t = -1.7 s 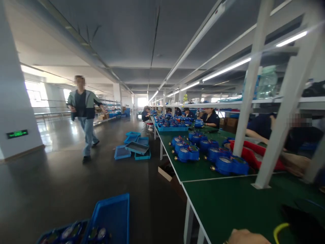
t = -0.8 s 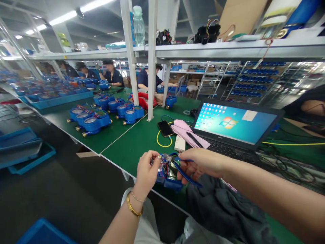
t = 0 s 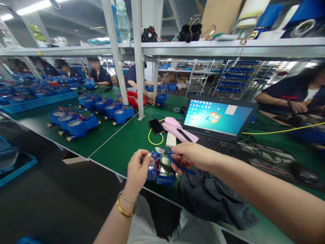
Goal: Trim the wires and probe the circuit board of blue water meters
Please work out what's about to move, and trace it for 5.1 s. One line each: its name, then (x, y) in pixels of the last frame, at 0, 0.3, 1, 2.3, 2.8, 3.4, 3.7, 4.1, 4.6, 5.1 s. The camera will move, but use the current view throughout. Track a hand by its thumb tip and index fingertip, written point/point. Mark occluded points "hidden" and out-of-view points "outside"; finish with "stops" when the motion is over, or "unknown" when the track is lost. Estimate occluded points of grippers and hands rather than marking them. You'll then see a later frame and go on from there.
blue-handled cutting pliers: (172, 159) (203, 160) (246, 190) (251, 197) stops
open blue water meter with circuit board: (161, 169) (159, 166) (159, 163) (161, 164) (162, 164) (163, 166) (165, 167) (164, 172) (164, 175) (161, 173)
left hand: (149, 155)/(150, 157) (147, 152)/(146, 154) (143, 147)/(141, 148) (154, 165)/(153, 163) (153, 162)/(153, 161) (158, 171)/(160, 163) (161, 175)/(160, 166) (162, 177)/(157, 174) (157, 174)/(155, 174) (150, 169)/(153, 171)
right hand: (173, 154)/(179, 159) (208, 163)/(211, 172) (246, 196)/(248, 191) (194, 181)/(191, 180) (193, 182)/(191, 182) (193, 181)/(191, 182) (194, 180)/(192, 181) stops

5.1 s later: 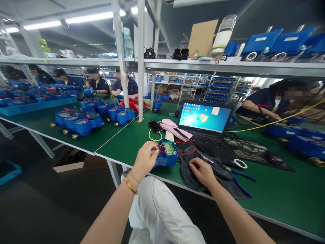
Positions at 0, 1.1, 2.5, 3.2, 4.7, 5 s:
open blue water meter with circuit board: (165, 153) (167, 148) (168, 148) (164, 148) (164, 146) (165, 145)
left hand: (156, 151)/(159, 152) (161, 153)/(163, 153) (165, 144)/(167, 145) (120, 157)/(117, 163) (156, 138)/(157, 141) (153, 132)/(153, 136)
right hand: (191, 163)/(190, 165) (188, 162)/(185, 156) (172, 157)/(171, 139) stops

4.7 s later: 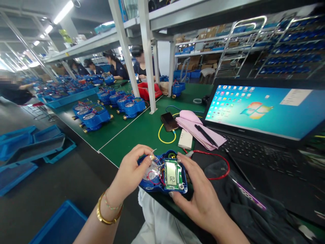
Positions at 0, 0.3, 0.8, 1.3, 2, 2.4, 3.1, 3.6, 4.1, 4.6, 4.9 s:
open blue water meter with circuit board: (162, 174) (162, 174) (164, 176) (167, 173) (168, 173) (168, 174) (154, 183) (154, 183) (164, 175) stops
gray test probe with red cable: (210, 163) (210, 163) (210, 163) (210, 163) (210, 163) (191, 155) (203, 182) (224, 164) (185, 168) (181, 171) (180, 171)
left hand: (152, 156)/(154, 159) (145, 150)/(145, 154) (160, 179)/(159, 160) (165, 183)/(163, 152) (164, 180)/(166, 155) (165, 181)/(165, 155) (201, 205)/(194, 214) (172, 196)/(174, 209) (180, 198)/(165, 160) stops
right hand: (177, 188)/(178, 159) (176, 188)/(178, 159) (175, 188)/(177, 158) (199, 210)/(194, 183) (245, 197)/(236, 196) (194, 152)/(189, 149) (206, 186)/(201, 186) (202, 171)/(200, 165) (177, 183)/(173, 181) (176, 185)/(171, 185) (175, 186)/(171, 185)

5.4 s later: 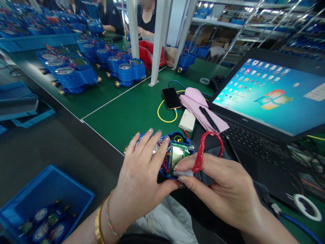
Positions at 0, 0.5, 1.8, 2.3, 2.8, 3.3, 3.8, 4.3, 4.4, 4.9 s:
open blue water meter with circuit board: (167, 158) (167, 157) (168, 152) (166, 151) (168, 150) (167, 151) stops
gray test probe with red cable: (199, 159) (198, 158) (190, 157) (187, 154) (186, 155) (185, 156) (188, 155) stops
left hand: (181, 180)/(169, 141) (181, 180)/(169, 141) (170, 172)/(169, 142) (167, 172)/(168, 142) (163, 170)/(168, 140) (167, 169)/(168, 142) (172, 172)/(169, 143) stops

